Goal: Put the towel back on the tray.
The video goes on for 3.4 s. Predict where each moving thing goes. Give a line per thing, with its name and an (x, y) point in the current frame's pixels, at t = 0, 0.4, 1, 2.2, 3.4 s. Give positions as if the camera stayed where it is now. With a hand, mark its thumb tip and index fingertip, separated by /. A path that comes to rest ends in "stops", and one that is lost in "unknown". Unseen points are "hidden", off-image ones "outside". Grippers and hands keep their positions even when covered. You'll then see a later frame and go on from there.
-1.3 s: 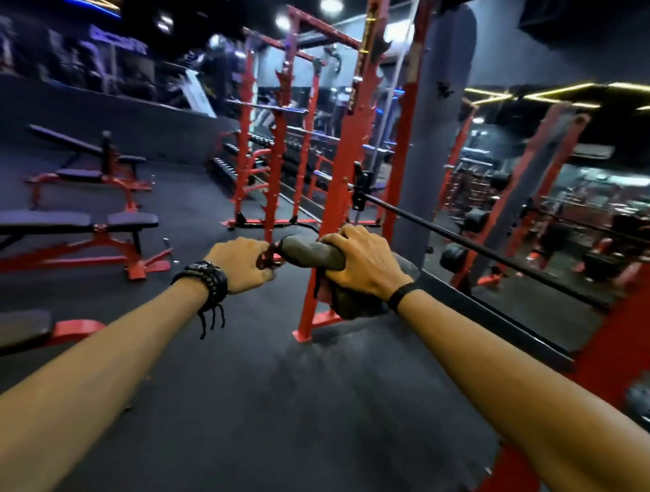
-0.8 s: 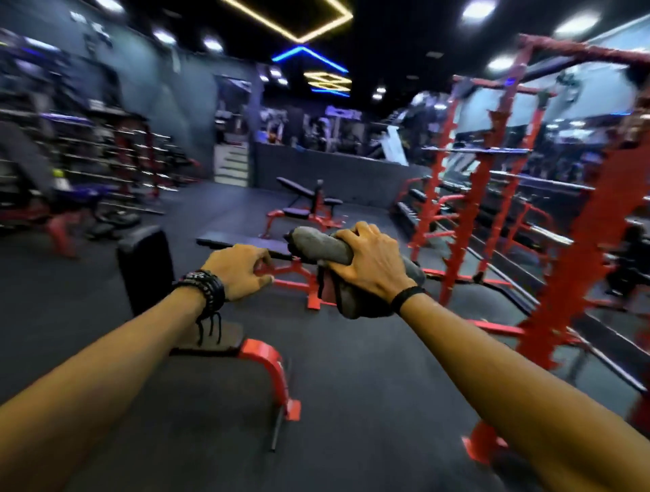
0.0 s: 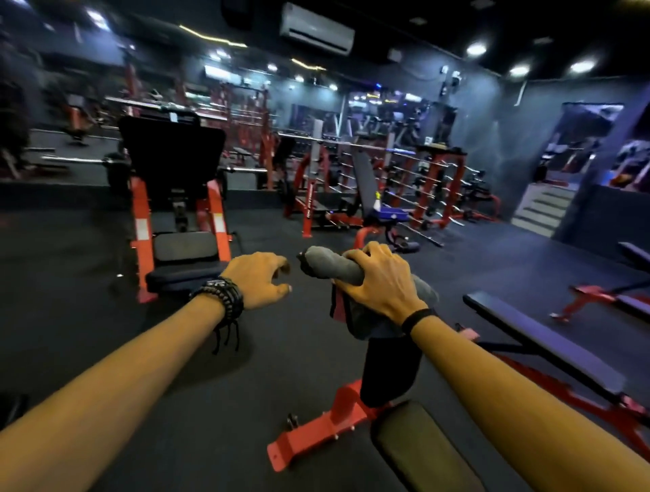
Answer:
gray towel: (367, 291) (343, 246) (349, 207) (387, 190) (410, 191)
left hand: (293, 285)/(288, 268) (293, 243)/(288, 233) (316, 198)/(313, 194) (364, 185)/(365, 182) (398, 187)/(394, 188)
right hand: (335, 282)/(347, 264) (323, 238)/(330, 227) (335, 200)/(342, 198) (380, 185)/(385, 184) (405, 188)/(406, 188)

